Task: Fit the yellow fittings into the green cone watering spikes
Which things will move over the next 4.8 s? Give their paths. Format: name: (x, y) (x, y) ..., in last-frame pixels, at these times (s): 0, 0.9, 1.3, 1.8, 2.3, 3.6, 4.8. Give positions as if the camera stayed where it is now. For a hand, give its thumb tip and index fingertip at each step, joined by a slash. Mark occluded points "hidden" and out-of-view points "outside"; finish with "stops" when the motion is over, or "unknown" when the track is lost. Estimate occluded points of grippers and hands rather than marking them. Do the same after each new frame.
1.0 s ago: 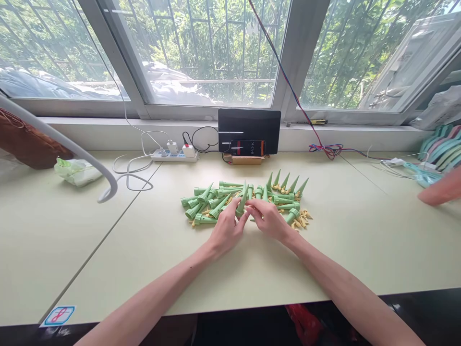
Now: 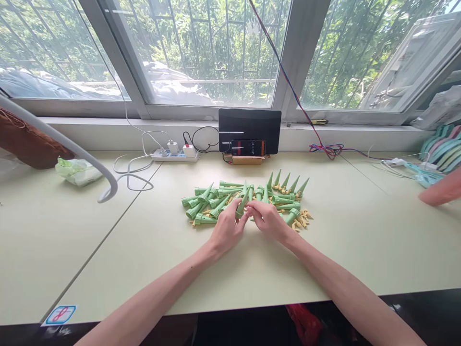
left hand: (248, 212)/(245, 201) (246, 212)/(244, 210) (247, 213)/(244, 213) (248, 214)/(246, 208) (249, 216)/(248, 201) (246, 212)/(243, 199) (244, 210)/(247, 198)
right hand: (250, 209)/(246, 213) (250, 210)/(245, 214) (249, 211)/(244, 214) (251, 207)/(245, 210) (253, 204)/(248, 203) (249, 207)/(246, 206) (251, 206)/(254, 216)

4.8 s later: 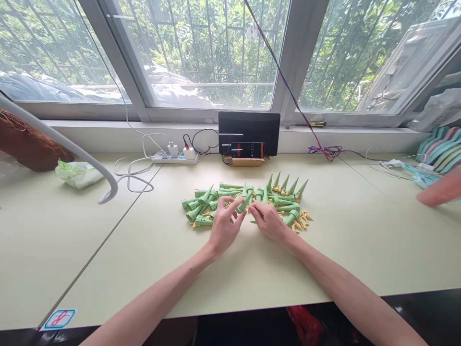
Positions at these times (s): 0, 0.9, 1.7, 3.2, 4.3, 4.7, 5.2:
left hand: (244, 212)/(247, 199) (241, 209)/(245, 203) (238, 198)/(237, 218) (247, 208)/(242, 218) (245, 209)/(242, 222) (247, 207)/(245, 209) (239, 197)/(240, 218)

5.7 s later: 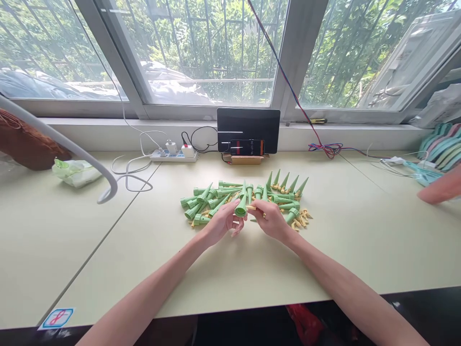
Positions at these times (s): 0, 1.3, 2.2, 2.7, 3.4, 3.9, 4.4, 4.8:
left hand: (240, 200)/(244, 213) (241, 203)/(251, 202) (241, 207)/(249, 198) (243, 206)/(247, 192) (242, 200)/(244, 217) (244, 205)/(238, 213) (243, 207)/(243, 210) (242, 207)/(247, 198)

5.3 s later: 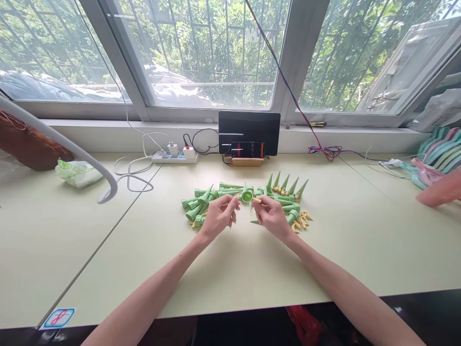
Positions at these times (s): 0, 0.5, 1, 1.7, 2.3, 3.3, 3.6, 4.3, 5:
green cone watering spike: (247, 196) (241, 209) (243, 207) (244, 203) (245, 201) (247, 204) (245, 199) (240, 209) (243, 210)
small yellow fitting: (256, 201) (251, 211) (251, 209) (252, 208) (253, 207) (254, 206) (255, 203) (250, 209) (250, 209)
left hand: (239, 199)/(241, 207) (241, 201)/(242, 217) (242, 203)/(243, 215) (244, 206)/(249, 209) (244, 208)/(248, 204) (242, 214)/(248, 201) (239, 205)/(242, 197) (243, 200)/(243, 221) (244, 206)/(241, 223)
right hand: (254, 202)/(256, 211) (249, 211)/(250, 220) (249, 210)/(252, 220) (250, 210)/(254, 218) (251, 208)/(257, 218) (250, 209)/(252, 218) (252, 204)/(254, 213) (248, 212)/(249, 217) (251, 208)/(251, 217)

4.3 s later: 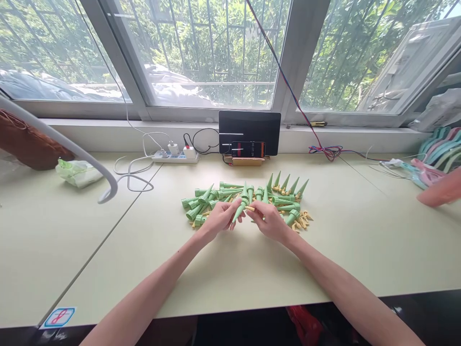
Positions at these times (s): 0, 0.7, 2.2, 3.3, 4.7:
left hand: (243, 200)/(243, 221) (244, 206)/(241, 223) (247, 212)/(248, 211) (246, 210)/(247, 198) (247, 211)/(245, 218)
right hand: (249, 211)/(249, 217) (251, 208)/(251, 217) (252, 207)/(252, 218) stops

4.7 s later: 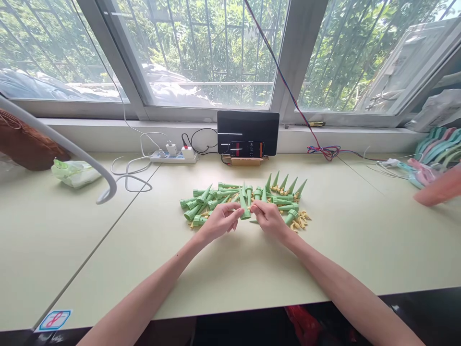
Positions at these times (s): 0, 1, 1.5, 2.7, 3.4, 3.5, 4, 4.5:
green cone watering spike: (244, 208) (244, 206) (246, 209) (248, 218) (245, 210) stops
left hand: (246, 211)/(243, 218) (245, 218)/(244, 215) (244, 216)/(247, 209) (250, 216)/(246, 218) (242, 213)/(248, 209) (240, 214)/(249, 208) (242, 202)/(242, 216) (246, 209)/(245, 222)

